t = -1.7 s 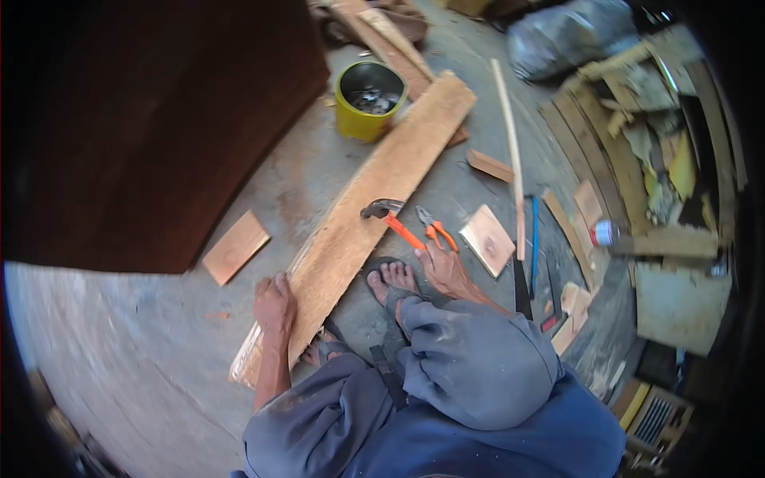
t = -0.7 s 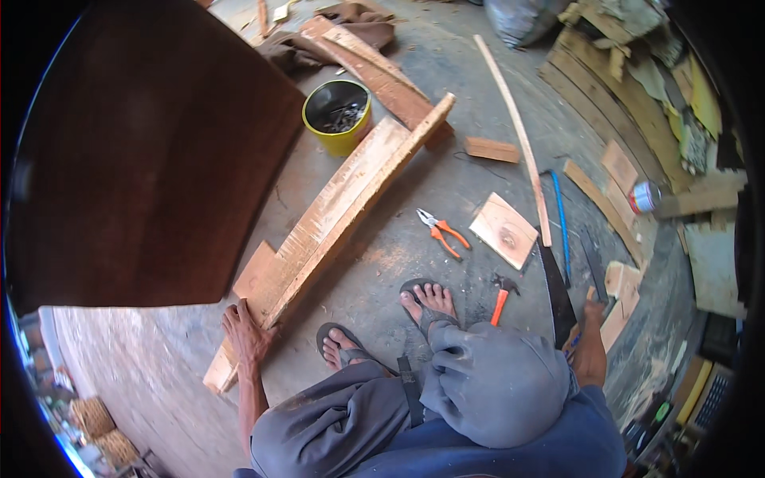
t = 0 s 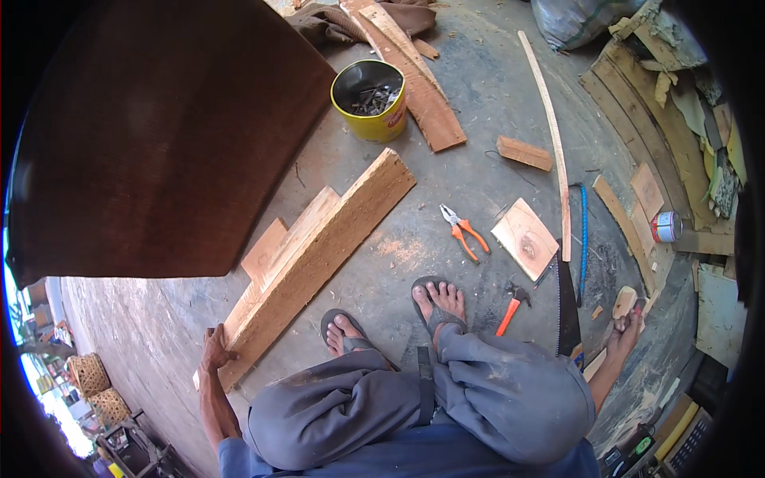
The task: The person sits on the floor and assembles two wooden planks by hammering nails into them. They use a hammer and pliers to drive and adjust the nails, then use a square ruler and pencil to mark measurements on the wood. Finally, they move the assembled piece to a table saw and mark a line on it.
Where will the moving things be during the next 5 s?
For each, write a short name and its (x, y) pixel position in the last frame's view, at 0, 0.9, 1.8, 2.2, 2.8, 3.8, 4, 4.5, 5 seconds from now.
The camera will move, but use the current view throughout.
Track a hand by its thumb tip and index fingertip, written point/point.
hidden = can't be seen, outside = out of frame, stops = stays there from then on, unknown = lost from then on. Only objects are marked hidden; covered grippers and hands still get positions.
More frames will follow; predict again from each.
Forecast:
L-shaped assembly of two wooden planks: (308, 263) (304, 271) (302, 280) (309, 286) (314, 300) (331, 301) (327, 298) (337, 295) (340, 294)
steel try square with red handle: (633, 315) (331, 278) (354, 236) (355, 241) (368, 255) (371, 265) (367, 265) (356, 272) (351, 278)
black marking pencil: hidden hidden hidden hidden hidden hidden hidden (568, 274) (530, 254)
left hand: (238, 354)/(224, 319) (357, 243)/(352, 227) (316, 250)/(287, 204) (343, 280)/(298, 228) (349, 294)/(312, 243) (357, 295)/(335, 250) (355, 296)/(330, 251) (352, 306)/(328, 257) (350, 313)/(324, 262)
right hand: (541, 290)/(545, 278) (404, 253)/(394, 239) (384, 273)/(374, 271) (384, 280)/(376, 278) (414, 302)/(407, 306) (559, 275)/(565, 280) (550, 276)/(560, 282) (563, 273)/(565, 271) (525, 256)/(521, 247)

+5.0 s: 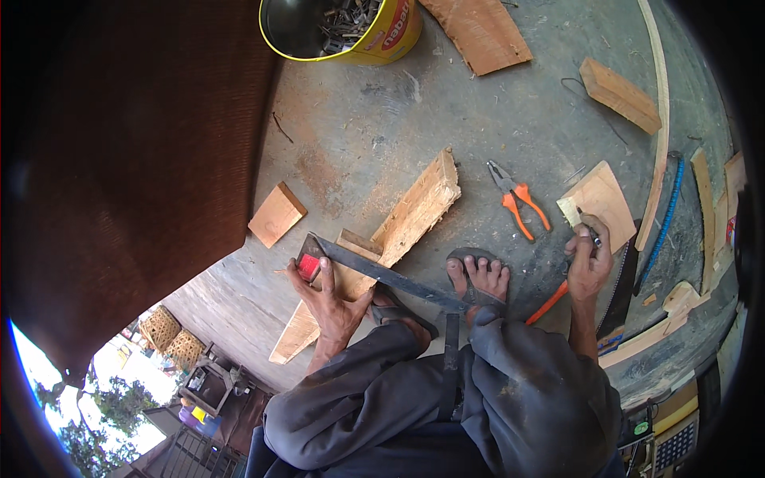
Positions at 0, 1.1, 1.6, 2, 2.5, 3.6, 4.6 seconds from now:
L-shaped assembly of two wooden planks: (359, 263) (357, 266) (356, 267) (354, 270) (353, 273) (319, 290) (318, 289)
steel try square with red handle: (361, 265) (364, 263) (363, 262) (364, 259) (365, 257) (379, 236) (379, 234)
black marking pencil: (591, 231) (397, 235) (392, 241) (385, 246) (381, 233) (354, 227) (363, 218)
left hand: (370, 288)/(324, 256) (375, 288)/(326, 258) (372, 287)/(327, 257) (372, 286)/(327, 255) (373, 284)/(328, 252) (372, 264)/(341, 221) (368, 261)/(337, 216)
right hand: (584, 232)/(582, 217) (393, 244)/(396, 235) (388, 249)/(390, 241) (387, 249)/(387, 239) (381, 243)/(379, 227) (357, 233)/(352, 217) (352, 222)/(347, 206)

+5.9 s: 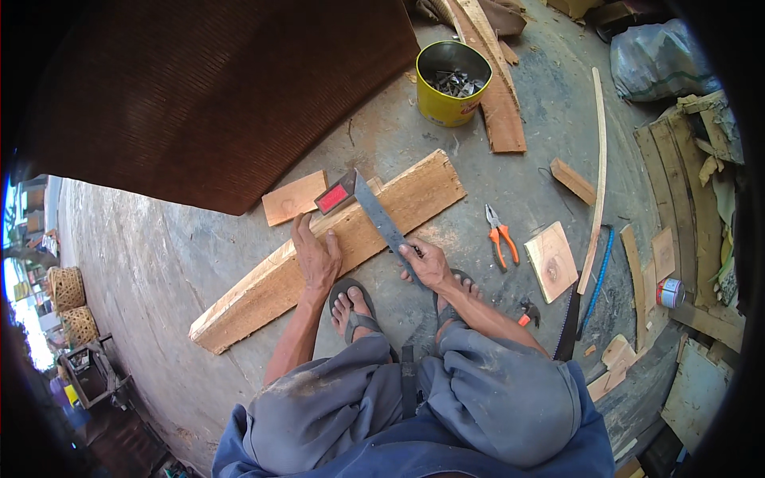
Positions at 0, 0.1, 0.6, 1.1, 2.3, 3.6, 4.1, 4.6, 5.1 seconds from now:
steel try square with red handle: (377, 215) (378, 213) (378, 204) (369, 200) (360, 176) (353, 174) (359, 181) (367, 185) (373, 188)
black marking pencil: (417, 250) (422, 250) (426, 245) (424, 248) (431, 246) (400, 209) (396, 205) (396, 199) (397, 207)
left hand: (336, 230)/(308, 208) (344, 225)/(314, 200) (380, 263)/(372, 218) (370, 260)/(364, 204) (369, 262)/(385, 217) (366, 259)/(384, 212) (367, 261)/(386, 219) stops
right hand: (402, 248)/(399, 248) (403, 247)/(404, 248) (409, 243)/(413, 246) (408, 245)/(415, 249) (418, 244)/(422, 245) (406, 203)/(399, 196) (401, 208)/(395, 197) (399, 200)/(393, 190) (404, 214)/(396, 198)

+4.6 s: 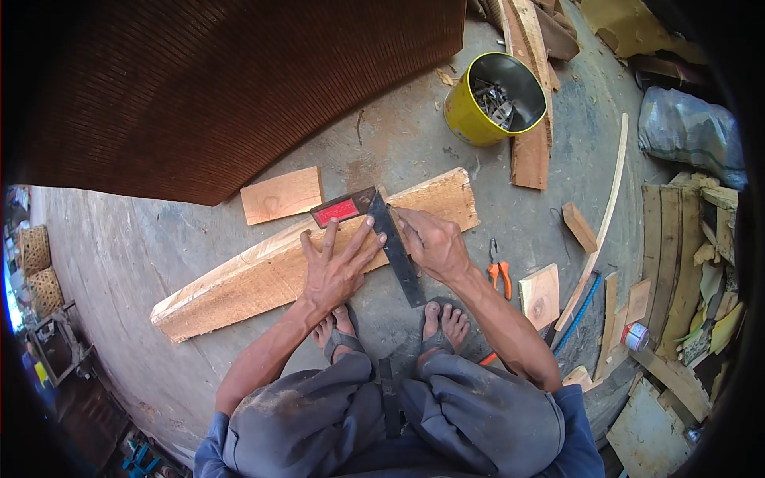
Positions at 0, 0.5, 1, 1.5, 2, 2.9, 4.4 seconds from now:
L-shaped assembly of two wooden planks: (311, 259) (315, 260) (306, 257) (310, 249) (327, 241) (544, 393) outside
steel try square with red handle: (390, 232) (395, 234) (394, 242) (572, 276) (589, 303) (621, 347) hidden
black marking pencil: (404, 225) (401, 230) (415, 261) (554, 290) (559, 335) outside hidden
left hand: (355, 271)/(382, 239) (355, 269)/(383, 241) (358, 267)/(382, 235) (285, 264)/(264, 233) (274, 278)/(256, 242) outside/(484, 431) unknown
right hand: (407, 226)/(401, 213) (407, 239)/(402, 221) (406, 267)/(408, 256) (550, 272)/(540, 273) (555, 320)/(560, 317) outside outside

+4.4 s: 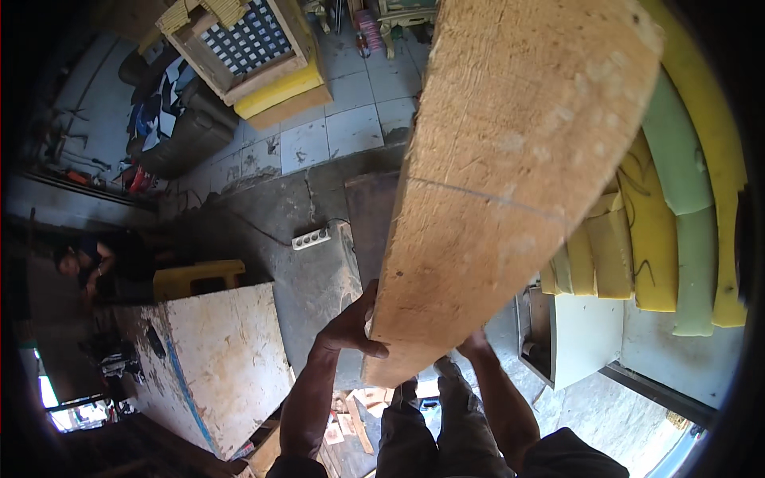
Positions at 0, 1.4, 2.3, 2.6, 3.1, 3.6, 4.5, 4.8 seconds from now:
L-shaped assembly of two wooden planks: (490, 203) (407, 300) (407, 277) (408, 278) (409, 283) (405, 282) (407, 290) (407, 290)
black marking pencil: hidden (473, 311) (492, 315) (500, 309) (502, 308) (505, 306) (484, 300) (483, 304)
left hand: (390, 356)/(394, 285) (376, 322)/(368, 307) (364, 301)/(367, 292) (366, 305)/(368, 293) (359, 280)/(346, 268) (347, 298)/(335, 296) (350, 303)/(341, 299) (347, 306)/(340, 302)
right hand: (454, 304)/(441, 295) (502, 277)/(510, 262) (491, 313)/(499, 310) (497, 307)/(497, 305) (501, 258)/(510, 253) (504, 293)/(509, 289) (474, 290)/(484, 299) (476, 292)/(483, 302)

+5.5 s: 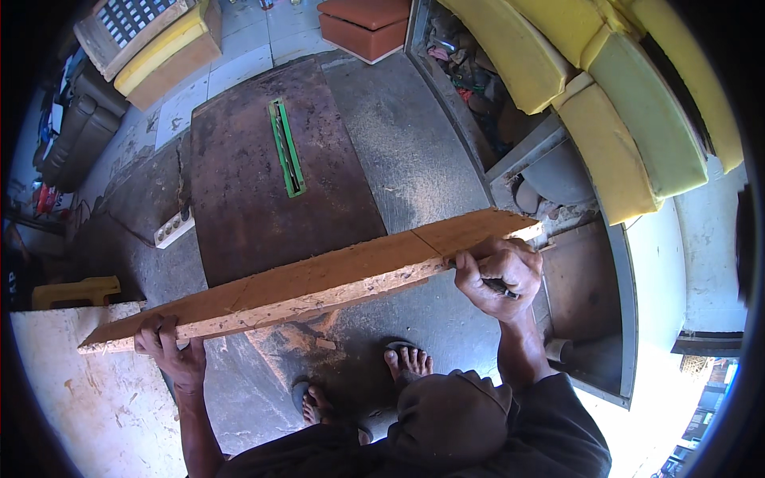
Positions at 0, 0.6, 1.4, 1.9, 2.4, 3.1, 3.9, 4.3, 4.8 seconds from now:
L-shaped assembly of two wooden planks: (311, 284) (309, 285) (283, 203) (232, 183) (273, 229) (265, 176) (265, 269) (262, 233) (251, 238)
black marking pencil: (490, 281) (490, 278) (432, 287) (411, 290) stops
left hand: (197, 325)/(171, 315) (200, 322)/(169, 312) (172, 252)/(163, 249) (155, 246)/(155, 237) (183, 257)/(169, 256) (204, 167)/(202, 184) (216, 211)/(207, 239) (231, 176)/(216, 200) (165, 187)/(159, 207)
right hand: (459, 252)/(487, 277) (458, 250)/(486, 271) (423, 294)/(443, 265) (280, 295)/(285, 264) (277, 293)/(279, 273) (458, 116)/(463, 118) (485, 234)/(486, 232) (493, 211)/(492, 212) (406, 224)/(418, 229)

